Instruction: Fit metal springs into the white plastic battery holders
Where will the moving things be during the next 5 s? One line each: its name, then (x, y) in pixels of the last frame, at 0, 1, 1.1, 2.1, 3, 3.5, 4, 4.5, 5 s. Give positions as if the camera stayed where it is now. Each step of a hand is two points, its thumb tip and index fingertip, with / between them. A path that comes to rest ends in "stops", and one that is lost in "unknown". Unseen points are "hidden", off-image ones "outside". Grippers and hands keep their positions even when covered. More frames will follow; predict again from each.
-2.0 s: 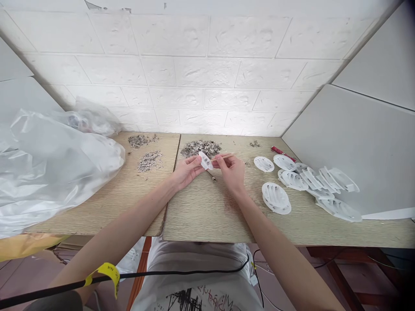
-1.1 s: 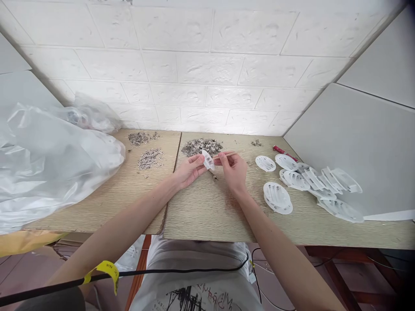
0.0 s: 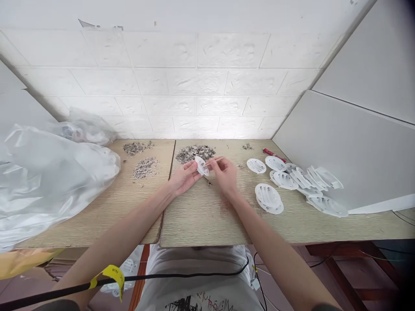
round white plastic battery holder: (202, 166) (190, 166) (191, 167) (197, 189) (198, 196) (198, 183) (195, 171) (196, 171) (196, 176)
thin metal tool: (207, 180) (219, 170) (217, 171) (217, 165) (217, 165) (217, 165) (218, 166) stops
left hand: (199, 162)/(202, 161) (192, 161)/(189, 159) (194, 162)/(190, 160) (200, 181)/(197, 183) (198, 190)/(195, 188) (201, 177)/(200, 179) (197, 163)/(198, 168) (196, 168)/(198, 164) (198, 172)/(200, 171)
right hand: (210, 159)/(208, 163) (212, 160)/(209, 169) (211, 161)/(204, 164) (201, 179)/(202, 183) (202, 189)/(207, 189) (199, 175)/(204, 179) (204, 165)/(205, 167) (207, 162)/(210, 176) (225, 167)/(223, 162)

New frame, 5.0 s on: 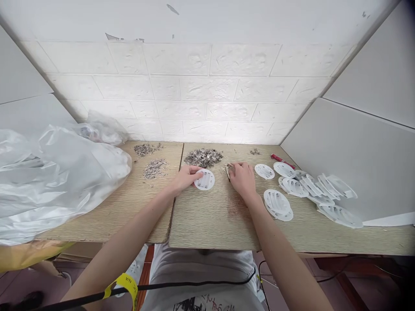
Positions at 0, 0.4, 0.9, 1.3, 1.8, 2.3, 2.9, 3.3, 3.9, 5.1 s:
left hand: (206, 174)/(208, 173) (209, 181)/(209, 174) (171, 163)/(175, 159) (163, 162)/(165, 162) (171, 160)/(171, 161) (161, 163)/(166, 162) (162, 167)/(166, 166) (163, 158)/(166, 158) (208, 176)/(208, 175) (213, 189)/(211, 168)
right hand: (232, 170)/(231, 166) (224, 168)/(221, 167) (223, 168)/(220, 171) (222, 169)/(220, 173) (222, 168)/(218, 171) (221, 168)/(219, 172) (220, 169)/(219, 173) (221, 168)/(219, 174) (209, 173)/(206, 172) (214, 174)/(213, 176)

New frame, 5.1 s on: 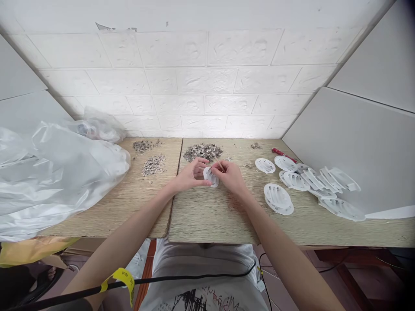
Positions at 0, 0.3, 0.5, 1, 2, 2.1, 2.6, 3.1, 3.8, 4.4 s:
round white plastic battery holder: (211, 177) (210, 174) (208, 173) (208, 172) (203, 168) (202, 168) stops
left hand: (212, 184)/(209, 163) (212, 179)/(207, 164) (211, 175)/(210, 165) (211, 168)/(213, 165) (201, 157)/(208, 165) (200, 156)/(206, 162) (194, 154)/(201, 159) stops
right hand: (212, 169)/(212, 172) (213, 168)/(214, 172) (212, 168)/(213, 172) (212, 166)/(218, 174) (211, 166)/(211, 176) (212, 165)/(212, 174) (224, 165)/(228, 170) (222, 167)/(222, 169) (211, 169)/(208, 174) (211, 170)/(209, 173)

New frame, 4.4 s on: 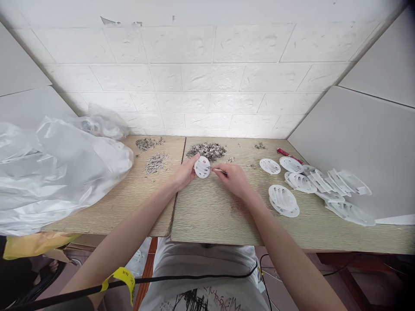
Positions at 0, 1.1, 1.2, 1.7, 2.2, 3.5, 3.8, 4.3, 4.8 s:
left hand: (201, 153)/(205, 162) (204, 154)/(207, 164) (204, 153)/(207, 163) (204, 154)/(206, 164) (205, 156)/(205, 170) (206, 157)/(207, 170) (209, 159)/(209, 173) (205, 157)/(208, 167) (198, 154)/(206, 162)

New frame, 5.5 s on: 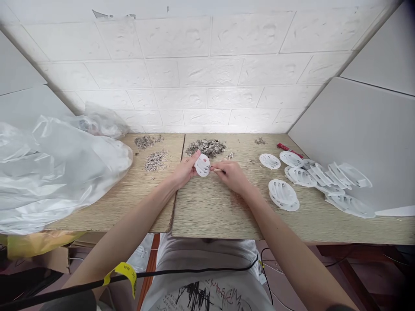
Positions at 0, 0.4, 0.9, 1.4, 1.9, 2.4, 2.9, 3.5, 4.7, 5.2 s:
round white plastic battery holder: (202, 165) (204, 167) (204, 167) (205, 167) (206, 165) (207, 166) (208, 168) (205, 163) (195, 190) (191, 198)
thin metal tool: (217, 169) (217, 171) (219, 170) (217, 171) (222, 166) (220, 167) (219, 168) (224, 164) stops
left hand: (201, 151)/(209, 160) (204, 153)/(211, 164) (204, 152)/(210, 162) (205, 154)/(210, 165) (204, 154)/(213, 161) (206, 156)/(213, 161) (210, 159)/(214, 164) (204, 153)/(209, 156) (198, 185)/(199, 188) (191, 190)/(193, 196)
right hand: (214, 168)/(208, 170) (216, 171)/(208, 171) (213, 169)/(208, 172) (216, 171)/(208, 172) (214, 164)/(214, 174) (214, 165)/(215, 174) (213, 167)/(214, 176) (222, 164)/(222, 169) stops

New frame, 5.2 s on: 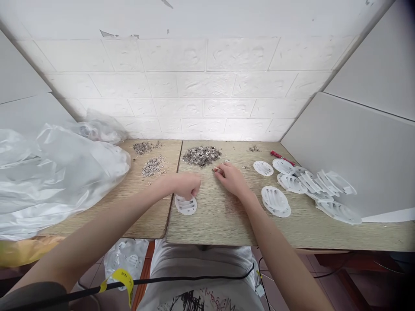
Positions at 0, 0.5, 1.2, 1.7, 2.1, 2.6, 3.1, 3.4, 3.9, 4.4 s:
round white plastic battery holder: (186, 204) (182, 205) (195, 177) (197, 169) (196, 171) (198, 172) (225, 160) (289, 157) (289, 170) (289, 174)
thin metal tool: (217, 170) (217, 171) (217, 171) (218, 170) (217, 168) (215, 168) (218, 178) stops
left hand: (186, 196)/(188, 202) (189, 195)/(191, 201) (205, 169)/(203, 167) (201, 162)/(199, 163) (202, 164)/(201, 167) (202, 165)/(201, 168) (198, 162)/(202, 164) (200, 165)/(203, 166) stops
right hand: (217, 171)/(217, 175) (216, 173)/(216, 175) (216, 173)/(216, 176) (216, 173)/(215, 176) (211, 165)/(209, 170) (208, 169)/(208, 169) (236, 158)/(237, 152) (296, 155)/(294, 148) (293, 165)/(288, 162) (265, 191)/(265, 191)

